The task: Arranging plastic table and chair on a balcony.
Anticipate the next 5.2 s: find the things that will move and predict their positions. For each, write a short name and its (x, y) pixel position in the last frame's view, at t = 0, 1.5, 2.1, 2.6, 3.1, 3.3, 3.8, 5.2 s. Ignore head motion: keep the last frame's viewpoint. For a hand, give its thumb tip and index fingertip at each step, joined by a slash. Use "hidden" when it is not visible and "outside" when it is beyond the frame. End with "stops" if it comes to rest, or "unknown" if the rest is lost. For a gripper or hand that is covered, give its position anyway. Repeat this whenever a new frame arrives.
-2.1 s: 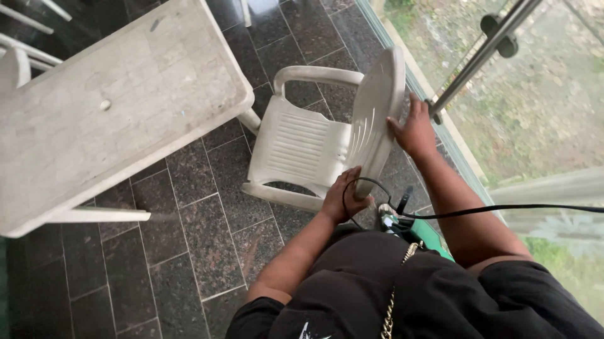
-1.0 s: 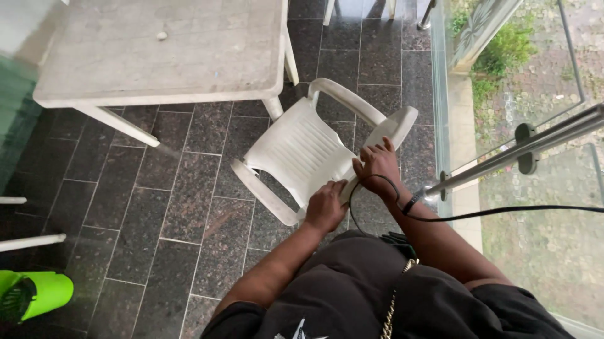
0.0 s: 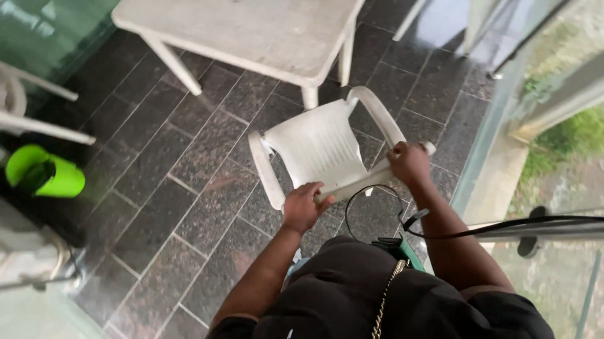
white plastic armchair: (326, 155) (306, 163) (303, 165) (289, 167) (265, 168) (260, 167) (254, 164) (160, 163)
left hand: (335, 198)/(321, 184) (237, 193)/(226, 185) (263, 190)/(248, 189) (242, 192)/(234, 190) (214, 195)/(208, 193) (209, 194)/(202, 196) (208, 190)/(194, 187) (94, 188)/(86, 186)
right hand: (387, 154)/(393, 150) (369, 168)/(372, 167) (378, 168)/(373, 174) (364, 174)/(358, 179) (337, 183)/(333, 189) (328, 181)/(324, 191) (311, 177)/(308, 185) (225, 175)/(218, 188)

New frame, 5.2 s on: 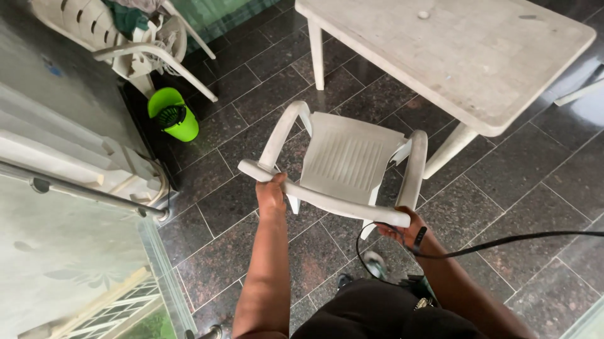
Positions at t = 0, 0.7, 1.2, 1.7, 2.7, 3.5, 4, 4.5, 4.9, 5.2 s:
white plastic armchair: (343, 169) (336, 144) (313, 126) (309, 112) (292, 96) (291, 98) (290, 94) (292, 91) (292, 89) (287, 84)
left hand: (283, 173)/(273, 166) (272, 130)/(266, 128) (238, 96)/(235, 95) (230, 73)/(228, 73) (206, 40)/(206, 41) (209, 38)/(210, 40) (209, 38)/(210, 40) (209, 33)/(210, 34) (203, 28)/(190, 35) (200, 26)/(173, 10)
right hand: (397, 205)/(380, 213) (380, 152)/(365, 160) (335, 137)/(324, 143) (316, 106)/(306, 112) (272, 83)/(268, 88) (265, 85)/(261, 89) (255, 84)/(267, 81) (269, 79)/(265, 84) (274, 82)/(273, 91) (279, 85)/(282, 91)

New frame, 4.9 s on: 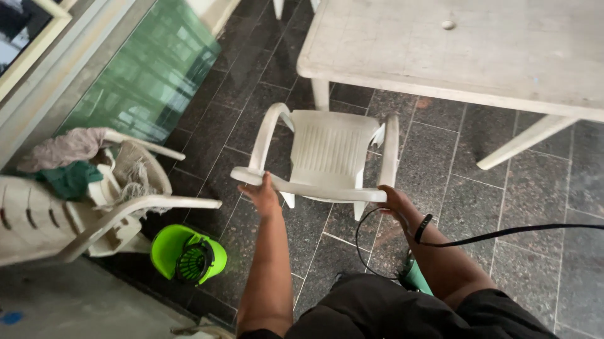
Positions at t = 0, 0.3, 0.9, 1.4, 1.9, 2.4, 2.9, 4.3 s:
left hand: (266, 172)/(240, 186) (283, 180)/(237, 180) (348, 193)/(330, 179) (423, 200)/(408, 178) (486, 196)/(477, 173) (508, 152)/(498, 132) (593, 126)/(585, 107) outside
right hand: (381, 185)/(374, 192) (392, 186)/(390, 188) (424, 201)/(416, 203) (508, 201)/(492, 203) (590, 194)/(570, 192) outside outside outside

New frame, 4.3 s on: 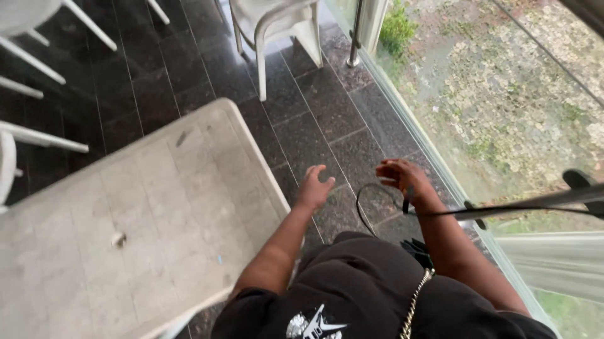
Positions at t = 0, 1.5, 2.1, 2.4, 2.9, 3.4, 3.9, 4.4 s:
white plastic armchair: (278, 24) (278, 24) (278, 24) (278, 24) outside outside outside outside
left hand: (333, 179)/(323, 167) (290, 41)/(282, 43) (288, 1)/(282, 9) outside/(277, 7) outside outside outside outside
right hand: (395, 159)/(385, 159) outside outside outside outside outside outside outside

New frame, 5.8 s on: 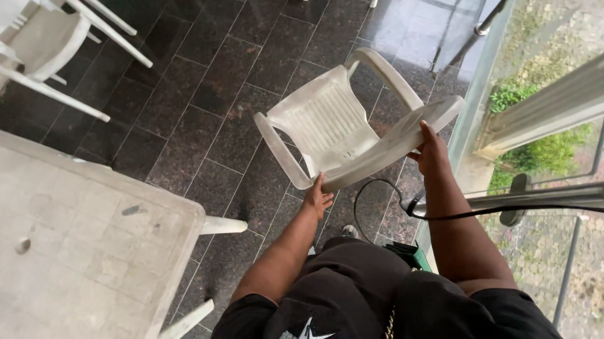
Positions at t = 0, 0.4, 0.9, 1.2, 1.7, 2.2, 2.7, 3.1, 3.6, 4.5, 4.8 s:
white plastic armchair: (344, 132) (346, 128) (344, 128) (342, 130) (339, 133) (332, 141) stops
left hand: (320, 174)/(320, 181) (321, 173)/(323, 177) (322, 174)/(328, 175) (319, 174)/(316, 178) (315, 178)/(311, 177) (360, 199)/(355, 163) (345, 196)/(355, 168) (333, 179)/(349, 165) (342, 194)/(341, 178) (349, 189)/(349, 176) (339, 184)/(344, 176)
right hand: (425, 123)/(418, 127) (421, 122)/(423, 121) (419, 123)/(422, 120) (423, 117)/(424, 118) (415, 125)/(422, 123) (403, 141)/(406, 139) (404, 151)/(416, 145) (405, 176)/(403, 146) (390, 169)/(389, 150) (384, 169)/(386, 156) (384, 166)/(381, 167)

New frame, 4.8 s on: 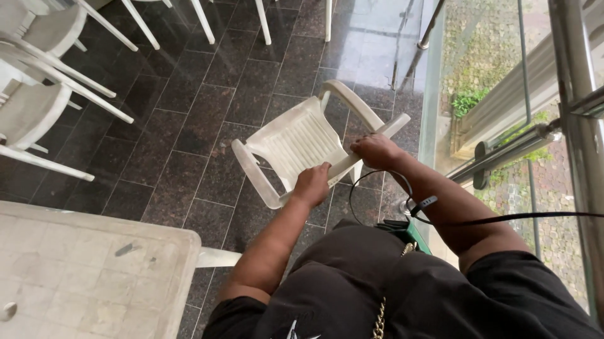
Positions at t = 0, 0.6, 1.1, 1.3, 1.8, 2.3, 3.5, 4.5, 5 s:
white plastic armchair: (311, 149) (295, 175) (295, 214) (301, 230) (313, 278) (287, 309) outside outside outside
left hand: (324, 176)/(328, 168) (295, 204)/(302, 195) (295, 250)/(306, 239) (302, 267)/(314, 256) (305, 317)/(317, 302) outside/(287, 330) outside outside outside
right hand: (361, 153)/(358, 155) (346, 187)/(340, 188) (344, 232)/(336, 231) (349, 250)/(344, 248) (359, 301)/(352, 297) outside/(320, 336) outside outside outside

